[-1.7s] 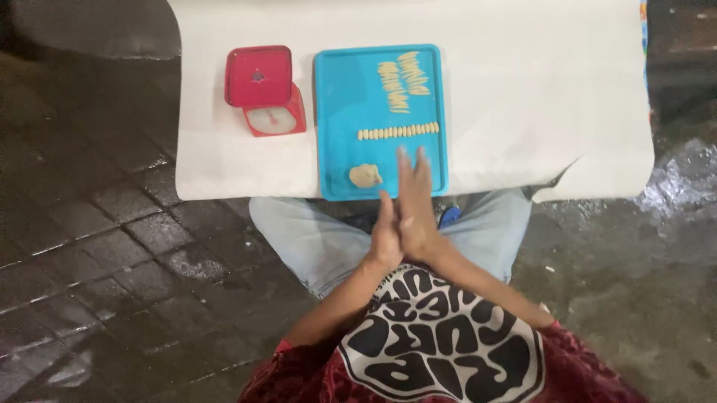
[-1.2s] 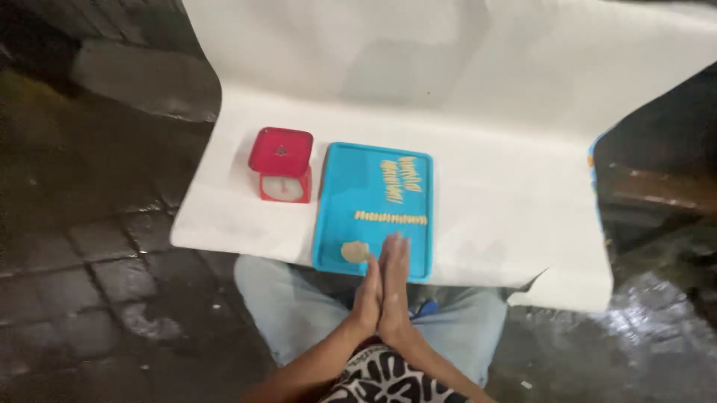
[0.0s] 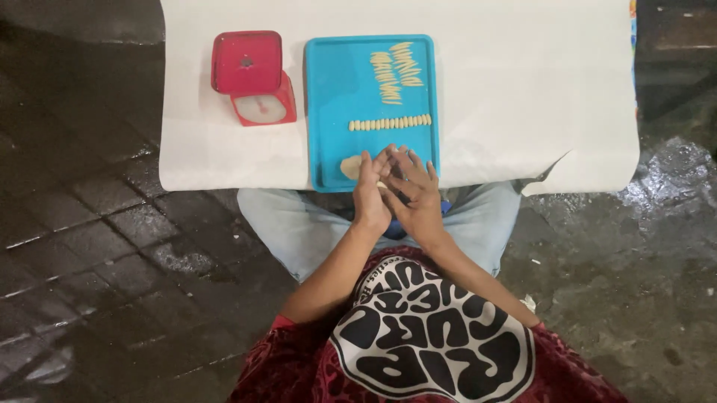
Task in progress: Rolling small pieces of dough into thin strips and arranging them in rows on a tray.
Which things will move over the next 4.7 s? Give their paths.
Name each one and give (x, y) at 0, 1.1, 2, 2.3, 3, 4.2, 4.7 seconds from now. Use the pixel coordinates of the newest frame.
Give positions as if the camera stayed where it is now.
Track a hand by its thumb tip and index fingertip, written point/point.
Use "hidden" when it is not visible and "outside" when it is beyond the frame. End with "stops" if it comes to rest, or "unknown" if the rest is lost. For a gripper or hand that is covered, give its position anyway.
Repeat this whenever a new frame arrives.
large dough lump: (351, 168) (351, 168) (351, 168) (351, 168) (356, 159) (349, 151) (349, 151)
small dough piece: (382, 185) (405, 162) (342, 122) (342, 122) (334, 115) stops
left hand: (361, 153)/(392, 141) (411, 170)/(409, 147) (341, 128)/(343, 115) (341, 127)/(343, 116) (356, 170)/(360, 143) (372, 161)/(369, 140) (376, 162)/(375, 158)
right hand: (375, 190)/(381, 180) (415, 159)/(406, 156) (392, 181)/(393, 171) (392, 182)/(393, 172) (365, 167)/(373, 156) (386, 164)/(389, 156) (377, 170)/(379, 162)

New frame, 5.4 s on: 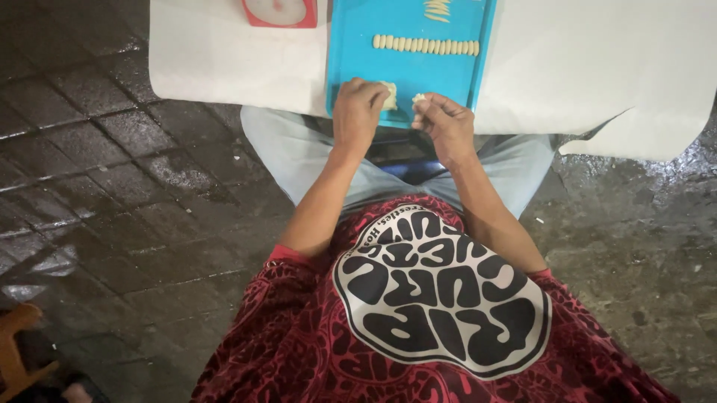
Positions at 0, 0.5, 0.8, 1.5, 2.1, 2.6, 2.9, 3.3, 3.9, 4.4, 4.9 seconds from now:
small dough piece: (419, 100) (413, 104) (411, 110) (405, 122) (407, 130) (406, 132) (405, 133) hidden hidden hidden hidden
left hand: (386, 93)/(386, 90) (410, 106)/(413, 95) outside (405, 130)/(404, 123) (404, 126)/(406, 127) (410, 124)/(406, 120) (405, 130)/(404, 119) (404, 140)/(415, 127) (420, 113)/(428, 91) (409, 135)/(422, 123) (415, 132)/(434, 115)
right hand: (423, 102)/(422, 99) (420, 104)/(422, 104) (431, 100)/(429, 103) (413, 124)/(415, 117) (406, 136)/(408, 121) (405, 132)/(407, 119) (408, 140)/(411, 126) (410, 141)/(418, 115) (414, 200)/(420, 108) (427, 170)/(444, 96) (428, 125)/(463, 77)

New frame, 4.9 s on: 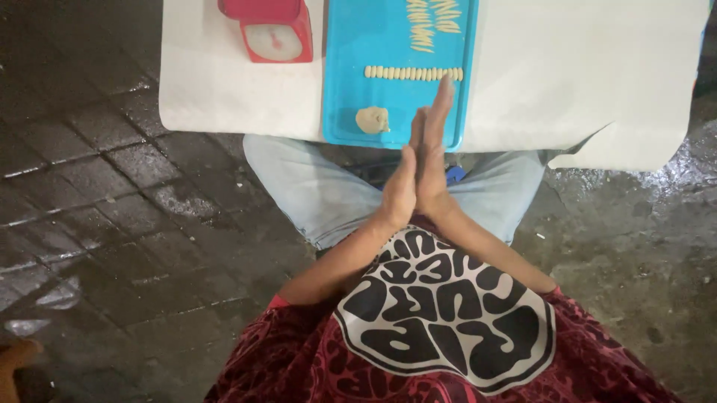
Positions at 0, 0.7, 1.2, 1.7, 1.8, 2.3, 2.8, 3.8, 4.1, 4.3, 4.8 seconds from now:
large dough lump: (372, 120) (372, 120) (372, 120) (372, 120) (372, 120) (372, 120) (372, 120) (402, 120) (411, 140) (418, 154) (405, 132)
small dough piece: hidden (389, 143) (407, 131) (356, 66) (355, 65) (356, 69) (356, 69) (378, 87) stops
left hand: (402, 146)/(420, 128) (360, 109)/(404, 89) (412, 140)/(407, 119) (356, 71)/(354, 62) (353, 68)/(353, 58) (349, 77)/(356, 61) (353, 78)/(355, 57) (402, 119)/(405, 106) (394, 115)/(411, 130) (395, 110)/(415, 126) (419, 132)/(417, 126)
right hand: (412, 139)/(441, 92) (388, 156)/(390, 136) (415, 130)/(405, 134) (415, 135)/(416, 123) (413, 137)/(413, 129) (416, 139)/(413, 131) (413, 139)/(412, 131) (415, 116)/(408, 126) (435, 120)/(428, 101) (440, 115)/(402, 117) (441, 133)/(429, 105)

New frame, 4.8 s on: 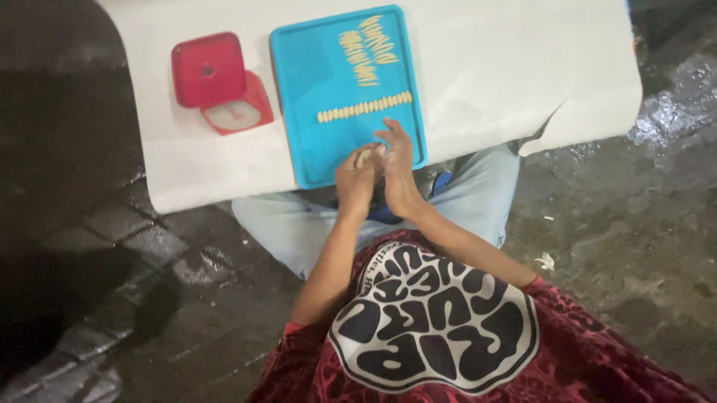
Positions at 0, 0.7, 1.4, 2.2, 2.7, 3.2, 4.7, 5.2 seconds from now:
large dough lump: (363, 159) (370, 148) (373, 162) (376, 176) (379, 167) hidden (372, 144) (377, 147)
left hand: (381, 153)/(378, 148) (388, 156)/(369, 139) (382, 165)/(376, 164) (381, 190)/(378, 163) (392, 169)/(377, 156) (400, 153)/(388, 155) (387, 145)/(372, 135) (391, 144)/(376, 146)
right hand: (390, 155)/(376, 129) (476, 95)/(497, 94) (471, 99)/(494, 99) (469, 105)/(496, 105) (472, 102)/(497, 104) (472, 99)/(497, 102) (471, 103)/(500, 103) (473, 98)/(502, 97)

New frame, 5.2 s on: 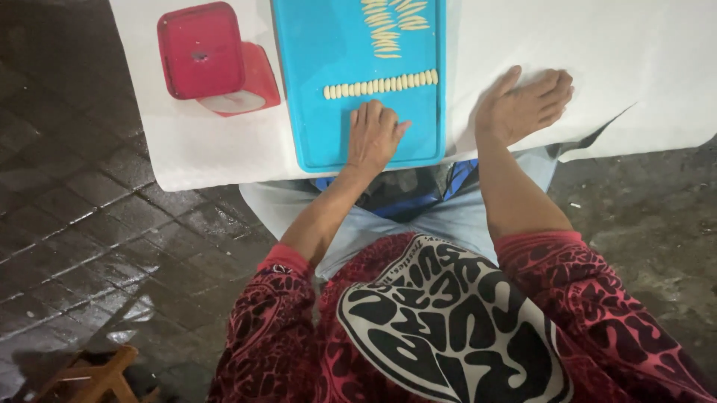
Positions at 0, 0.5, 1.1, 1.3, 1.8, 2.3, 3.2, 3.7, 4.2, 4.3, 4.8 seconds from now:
large dough lump: (393, 126) (398, 129) (380, 129) (381, 138) (376, 133) (372, 128) hidden hidden hidden hidden (406, 127)
left hand: (410, 122)/(392, 123) (410, 133)/(396, 112) (396, 126)/(386, 107) (402, 129)/(383, 134) (410, 121)/(393, 125) (394, 121)/(378, 118) (419, 122)/(395, 121) (408, 99)/(400, 104) (428, 112)/(409, 111) (424, 104)/(409, 109) (397, 119)/(404, 95)
right hand: (516, 69)/(552, 70) (522, 62)/(562, 64) (523, 58)/(556, 65) (525, 55)/(559, 62) (528, 55)/(563, 63) (528, 55)/(563, 62) (528, 57)/(569, 58) (528, 56)/(570, 58) (529, 58)/(571, 57) (528, 55)/(571, 56) (535, 46)/(573, 48)

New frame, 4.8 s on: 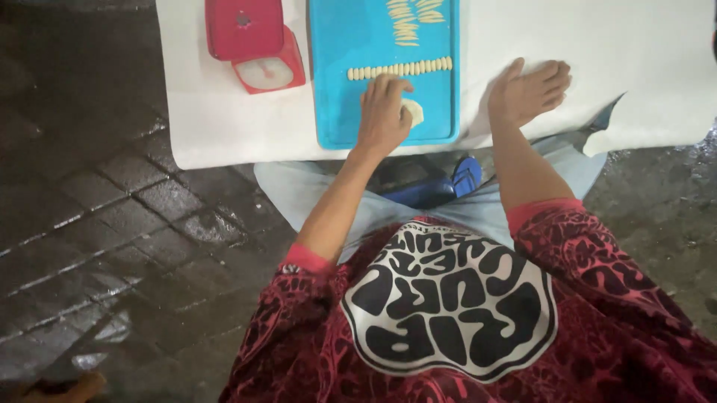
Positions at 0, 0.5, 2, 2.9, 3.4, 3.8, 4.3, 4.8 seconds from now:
large dough lump: (411, 113) (403, 111) (377, 123) (377, 123) (377, 123) (377, 123) (392, 122) (387, 122)
small dough piece: hidden hidden (402, 126) (249, 47) (402, 143) (405, 152) (420, 145) (412, 143)
left hand: (401, 112)/(409, 89) (405, 130)/(402, 94) (400, 140)/(401, 115) (251, 60)/(254, 49) (395, 150)/(394, 135) (396, 148)/(393, 137) (394, 125)/(392, 125) (400, 143)/(407, 141)
right hand: (520, 61)/(553, 63) (472, 92)/(479, 77) (403, 122)/(404, 124) (409, 144)/(406, 134) (402, 147)/(405, 137) (397, 161)/(402, 150) (419, 148)/(421, 140) (415, 150)/(421, 139)

